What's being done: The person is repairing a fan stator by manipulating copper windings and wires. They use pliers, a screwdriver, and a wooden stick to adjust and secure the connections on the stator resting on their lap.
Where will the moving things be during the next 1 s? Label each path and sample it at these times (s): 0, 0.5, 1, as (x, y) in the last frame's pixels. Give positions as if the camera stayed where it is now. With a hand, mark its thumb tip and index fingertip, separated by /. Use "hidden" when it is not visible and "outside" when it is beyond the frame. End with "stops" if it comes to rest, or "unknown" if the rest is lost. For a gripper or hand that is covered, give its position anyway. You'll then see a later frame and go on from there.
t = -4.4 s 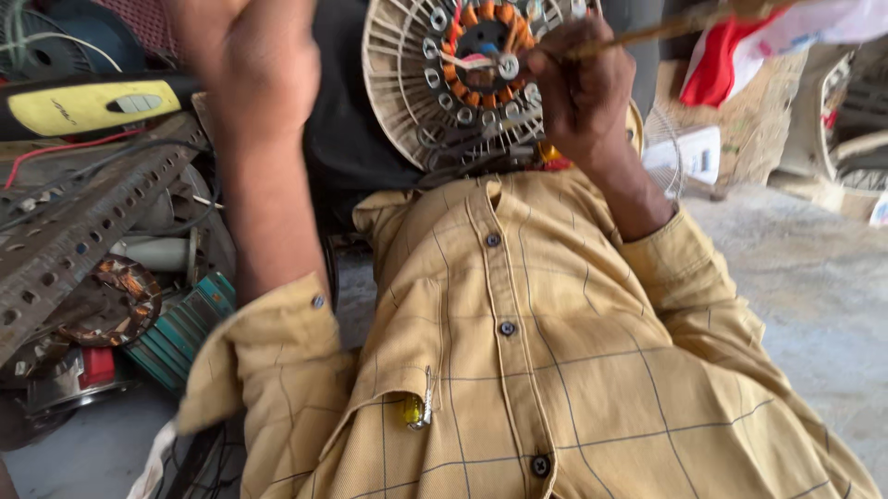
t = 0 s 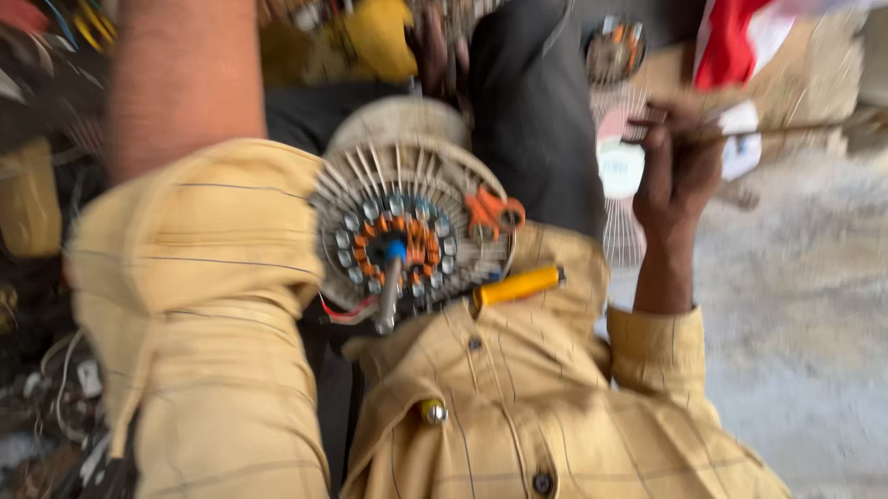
thin wooden stick: (777, 130) (693, 193) (626, 228)
right hand: (658, 134)/(668, 123) (624, 197)/(631, 184) (577, 240)/(577, 229)

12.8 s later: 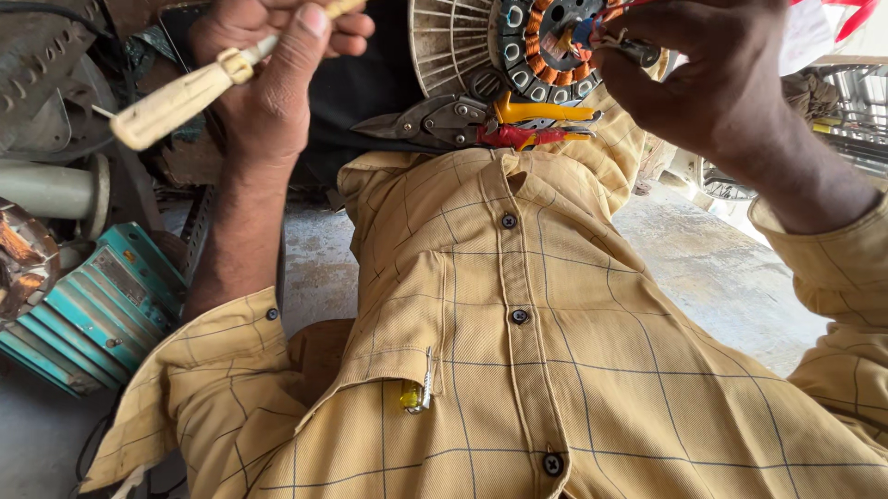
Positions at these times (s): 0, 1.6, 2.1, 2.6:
fan stator with copper windings: (566, 36) (595, 65) (596, 63) (624, 51)
left hand: (318, 14)/outside (608, 45)/(595, 38) (599, 33)/(586, 39) (621, 47)/(631, 29)
right hand: (609, 40)/(616, 49) (665, 30)/(677, 43) (668, 42)/(674, 47) (676, 62)/(691, 45)

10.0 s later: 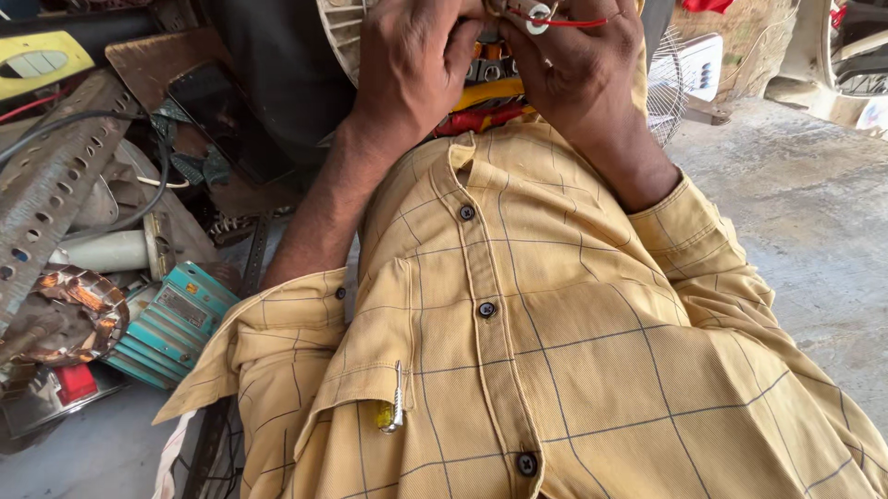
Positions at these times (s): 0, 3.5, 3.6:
thin wooden stick: hidden (366, 30) (370, 6)
fan stator with copper windings: (493, 35) (478, 8) outside
left hand: (481, 14)/(479, 1) (356, 44)/(326, 15) (370, 43)/(335, 1)
right hand: (519, 27)/(517, 11) (493, 24)/outside outside

